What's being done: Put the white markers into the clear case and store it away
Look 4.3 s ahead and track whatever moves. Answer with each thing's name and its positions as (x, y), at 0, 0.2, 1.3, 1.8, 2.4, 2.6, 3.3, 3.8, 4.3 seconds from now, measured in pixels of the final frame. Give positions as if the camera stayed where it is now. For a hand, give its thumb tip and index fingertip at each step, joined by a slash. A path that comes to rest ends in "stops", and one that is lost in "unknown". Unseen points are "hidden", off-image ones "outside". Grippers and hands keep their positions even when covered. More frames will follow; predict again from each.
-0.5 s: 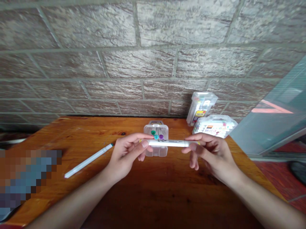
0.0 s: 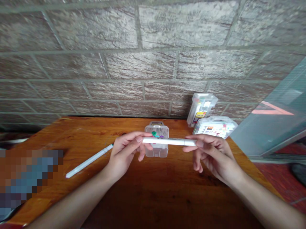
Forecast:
white marker with yellow ends: (169, 141) (169, 141) (170, 139) (170, 144) (170, 147) stops
left hand: (143, 138)/(152, 135) (143, 137)/(152, 135) (142, 134)/(150, 131) (154, 144)/(154, 141) (158, 149)/(156, 146) (158, 150)/(157, 145) (158, 150)/(156, 147) (155, 147)/(156, 142) (158, 150)/(157, 144)
right hand: (197, 141)/(188, 138) (198, 141)/(188, 137) (199, 138)/(189, 138) (189, 143)/(187, 146) (182, 151)/(184, 147) (183, 148)/(183, 147) (182, 153)/(182, 148) (189, 148)/(184, 142) (183, 152)/(182, 146)

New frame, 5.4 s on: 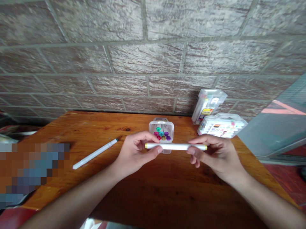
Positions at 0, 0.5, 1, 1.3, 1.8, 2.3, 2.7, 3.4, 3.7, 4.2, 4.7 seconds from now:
white marker with yellow ends: (176, 146) (176, 146) (176, 142) (175, 140) (175, 140) (175, 140) (175, 140) (175, 137) (175, 138) (175, 143) (174, 145)
left hand: (162, 148)/(160, 145) (163, 146)/(161, 143) (153, 138)/(159, 134) (151, 137)/(157, 133) (146, 136)/(156, 132) (146, 136)/(156, 132) (145, 137)/(156, 132) (146, 133)/(155, 128) (148, 134)/(156, 130) (160, 143)/(161, 137) (162, 146)/(161, 142)
right hand: (188, 150)/(187, 144) (191, 147)/(188, 144) (198, 144)/(190, 139) (199, 142)/(197, 140) (204, 141)/(197, 137) (205, 142)/(197, 137) (206, 141)/(197, 136) (207, 138)/(199, 137) (201, 142)/(197, 139) (189, 151)/(192, 146) (185, 155)/(191, 149)

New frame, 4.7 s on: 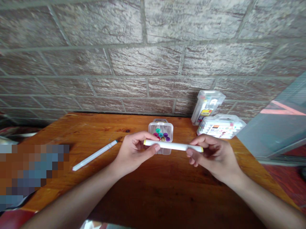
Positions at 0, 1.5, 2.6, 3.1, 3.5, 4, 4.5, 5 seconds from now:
white marker with yellow ends: (174, 146) (173, 146) (173, 146) (174, 145) (174, 145) (175, 143) (175, 141) (175, 140)
left hand: (161, 147)/(160, 143) (161, 149)/(160, 144) (161, 147)/(160, 143) (160, 147)/(160, 143) (160, 146)/(161, 143) (158, 143)/(161, 139) (150, 138)/(158, 133) (147, 137)/(157, 132)
right hand: (184, 156)/(190, 150) (184, 151)/(188, 149) (185, 156)/(188, 148) (185, 153)/(188, 148) (186, 152)/(188, 147) (193, 147)/(189, 143) (200, 142)/(193, 138) (203, 142)/(194, 136)

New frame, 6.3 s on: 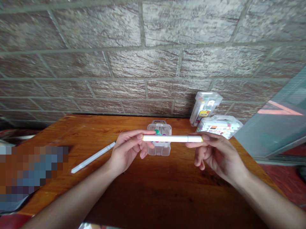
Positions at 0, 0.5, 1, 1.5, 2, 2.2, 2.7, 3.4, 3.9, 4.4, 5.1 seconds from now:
white marker with yellow ends: (173, 139) (172, 140) (172, 144) (172, 147) (172, 146) (172, 147) (172, 146) (173, 144) (172, 140) (172, 137) (172, 134)
left hand: (145, 136)/(154, 131) (150, 138)/(155, 134) (160, 146)/(159, 141) (160, 148)/(159, 144) (160, 148)/(159, 144) (160, 149)/(158, 145) (159, 148)/(159, 143) (157, 144)/(160, 141) (150, 137)/(151, 134) (149, 134)/(149, 133) (145, 132)/(147, 131)
right hand: (201, 138)/(198, 145) (193, 141)/(190, 139) (186, 149)/(188, 145) (184, 154)/(189, 148) (184, 153)/(188, 147) (183, 153)/(189, 148) (184, 153)/(188, 147) (186, 151)/(190, 145) (192, 141)/(189, 139) (196, 137)/(192, 137) (199, 135)/(191, 136)

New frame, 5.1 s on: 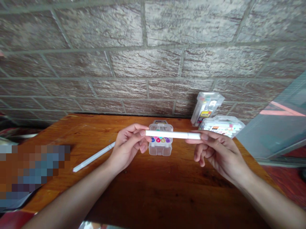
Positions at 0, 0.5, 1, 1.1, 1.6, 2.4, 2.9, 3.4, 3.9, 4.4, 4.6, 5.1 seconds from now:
white marker with yellow ends: (174, 134) (174, 134) (176, 135) (176, 135) (174, 138) (174, 146) (174, 145) (174, 143) (174, 140) (175, 138) stops
left hand: (147, 132)/(149, 131) (147, 133)/(148, 130) (148, 134)/(148, 132) (148, 134)/(150, 132) (150, 136)/(153, 133) (161, 149)/(155, 147) (160, 147)/(155, 146) (158, 145)/(156, 143) (156, 140)/(157, 138) (150, 136)/(155, 133) (149, 134)/(155, 132) (147, 135)/(155, 131)
right hand: (201, 135)/(193, 136) (202, 136)/(195, 140) (204, 133)/(204, 145) (204, 132)/(203, 143) (195, 140)/(191, 139) (186, 151)/(190, 147) (187, 148)/(188, 146) (188, 149)/(189, 146) (194, 140)/(190, 140) (200, 139)/(190, 133) (202, 138)/(191, 133) (204, 137)/(192, 132)

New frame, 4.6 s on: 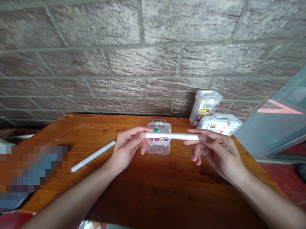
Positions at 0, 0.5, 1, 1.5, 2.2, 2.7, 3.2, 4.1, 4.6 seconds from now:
white marker with yellow ends: (173, 136) (173, 136) (173, 136) (173, 137) (172, 143) (172, 145) stops
left hand: (147, 133)/(153, 131) (145, 133)/(153, 129) (145, 133)/(153, 130) (147, 135)/(153, 131) (158, 145)/(157, 142) (159, 146)/(156, 145) (159, 146)/(157, 144) (159, 143)/(157, 146) (159, 148)/(158, 144)
right hand: (200, 136)/(189, 131) (201, 135)/(190, 130) (201, 135)/(190, 130) (198, 134)/(191, 136) (186, 146)/(187, 144) (183, 148)/(186, 145) (183, 150)/(186, 145) (182, 151)/(186, 148) (183, 151)/(186, 148)

